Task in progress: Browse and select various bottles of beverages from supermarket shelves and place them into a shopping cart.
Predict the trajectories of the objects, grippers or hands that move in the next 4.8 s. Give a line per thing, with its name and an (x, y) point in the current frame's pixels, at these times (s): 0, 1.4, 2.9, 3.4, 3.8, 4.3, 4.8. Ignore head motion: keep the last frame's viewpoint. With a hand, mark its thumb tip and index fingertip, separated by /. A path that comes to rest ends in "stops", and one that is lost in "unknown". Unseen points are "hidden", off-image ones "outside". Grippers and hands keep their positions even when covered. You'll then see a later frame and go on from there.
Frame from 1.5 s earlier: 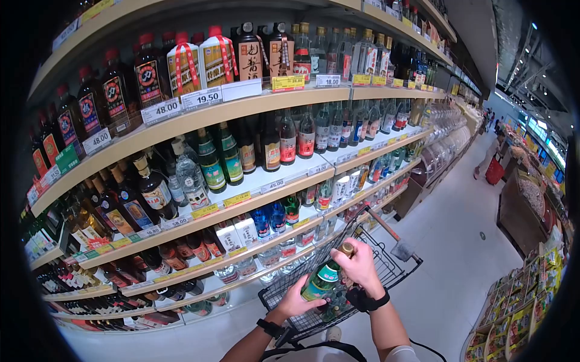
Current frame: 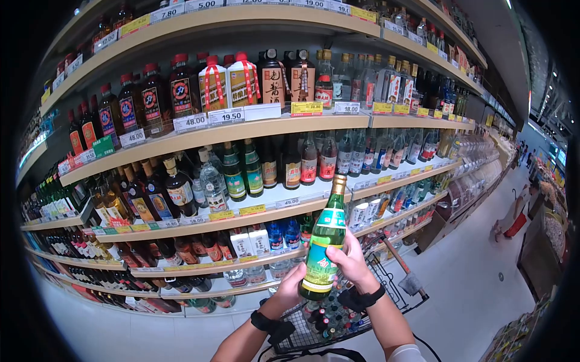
green glass liquor bottle with gold cap and teal label: (325, 243) (320, 251) (321, 258) (323, 258) (325, 258) (328, 260) (332, 263)
left hand: (302, 263)/(326, 261) (296, 262)/(325, 269) (298, 267)/(322, 273) (302, 267)/(329, 273) (303, 268)/(332, 274) (306, 267)/(335, 276) (309, 267)/(339, 277)
right hand: (325, 250)/(325, 224) (334, 231)/(318, 228) (333, 236)/(318, 236) (334, 238)/(322, 235) (333, 242)/(325, 234) (336, 243)/(329, 236) (345, 242)/(333, 239)

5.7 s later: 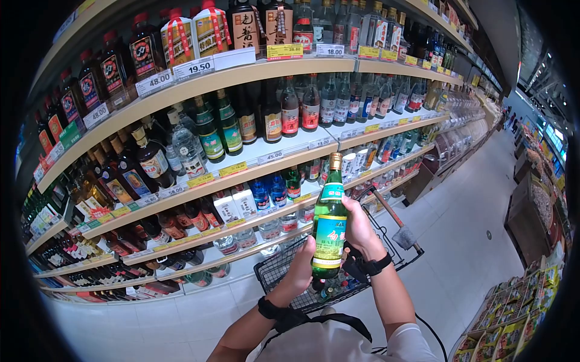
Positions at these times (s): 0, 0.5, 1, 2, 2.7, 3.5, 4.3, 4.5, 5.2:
left hand: (307, 234)/(333, 238) (307, 230)/(339, 239) (305, 231)/(336, 238) (297, 229)/(334, 237) (298, 228)/(335, 236) (297, 230)/(335, 237) stops

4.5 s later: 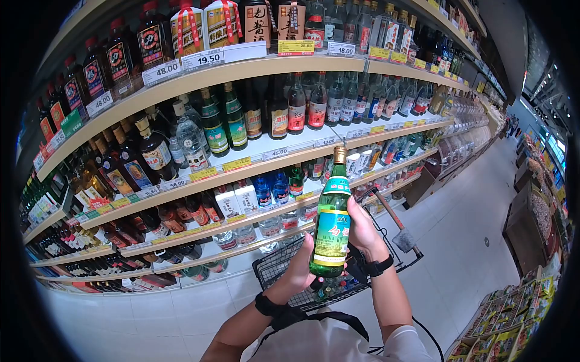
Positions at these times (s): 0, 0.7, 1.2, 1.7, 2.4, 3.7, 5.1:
green glass liquor bottle with gold cap and teal label: (333, 218) (328, 220) (328, 222) (330, 216) (299, 217) (269, 228) (282, 229)
left hand: (302, 232)/(340, 238) (300, 231)/(337, 240) (295, 234)/(337, 242) (308, 248)/(322, 237) (291, 273)/(283, 234) (270, 279)/(254, 247) (253, 242)/(291, 248)
right hand: (348, 197)/(328, 196) (340, 201)/(326, 195) (349, 214)/(315, 202) (350, 203)/(319, 200) (317, 201)/(298, 197) (279, 213)/(268, 204) (288, 214)/(291, 187)

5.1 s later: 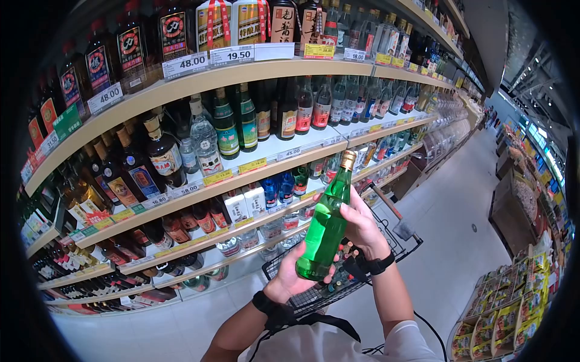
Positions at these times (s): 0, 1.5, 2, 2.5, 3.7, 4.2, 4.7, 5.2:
green glass liquor bottle with gold cap and teal label: (327, 222) (314, 230) (310, 230) (332, 211) (388, 197) (391, 208) (393, 203) (392, 201)
left hand: (298, 240)/(332, 240) (288, 248)/(319, 249) (278, 246)/(321, 250) (308, 237)/(320, 227) (365, 222)/(380, 219) (379, 231)/(403, 229) (377, 229)/(402, 225) (386, 230)/(388, 219)
right hand: (341, 206)/(332, 182) (326, 199)/(313, 191) (314, 217)/(306, 195) (329, 222)/(338, 189) (410, 200)/(394, 168) (409, 204)/(386, 179) (405, 200)/(395, 175) (404, 195)/(389, 174)

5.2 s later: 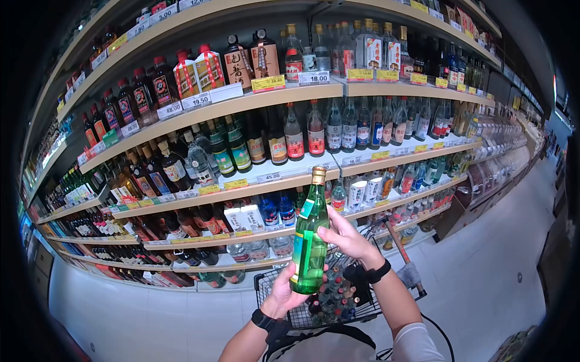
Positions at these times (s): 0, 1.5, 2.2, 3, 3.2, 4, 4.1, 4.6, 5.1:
green glass liquor bottle with gold cap and teal label: (311, 235) (268, 227) (238, 177) (234, 153) (232, 155) (219, 153) (219, 154) stops
left hand: (291, 263)/(316, 255) (268, 266)/(263, 240) (236, 205)/(228, 181) (226, 204)/(220, 189) (226, 205)/(222, 190) stops
right hand: (317, 231)/(314, 204) (266, 205)/(269, 203) (222, 179)/(235, 165) (227, 158)/(237, 140) (226, 159)/(235, 142) (210, 158)/(225, 147) (210, 159)/(225, 146) (210, 169)/(220, 145) (208, 161)/(223, 148)

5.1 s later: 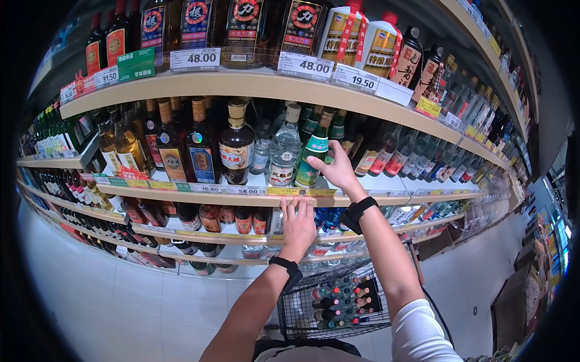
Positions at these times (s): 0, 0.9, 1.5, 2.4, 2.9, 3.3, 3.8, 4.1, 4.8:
left hand: (310, 217)/(308, 202) (310, 218)/(308, 202) (308, 218)/(308, 203) (307, 222)/(307, 201) (308, 223)/(309, 200) (309, 221)/(314, 199) (313, 220)/(317, 199) (325, 245)/(331, 228) (313, 306)/(314, 302)
right hand: (308, 159)/(324, 145) (308, 159)/(327, 145) (322, 159)/(335, 154) (336, 297)/(332, 301) (342, 312)/(344, 315) (351, 315)/(356, 311) (361, 320)/(357, 319) (359, 318)/(357, 319) (346, 307)/(348, 306)

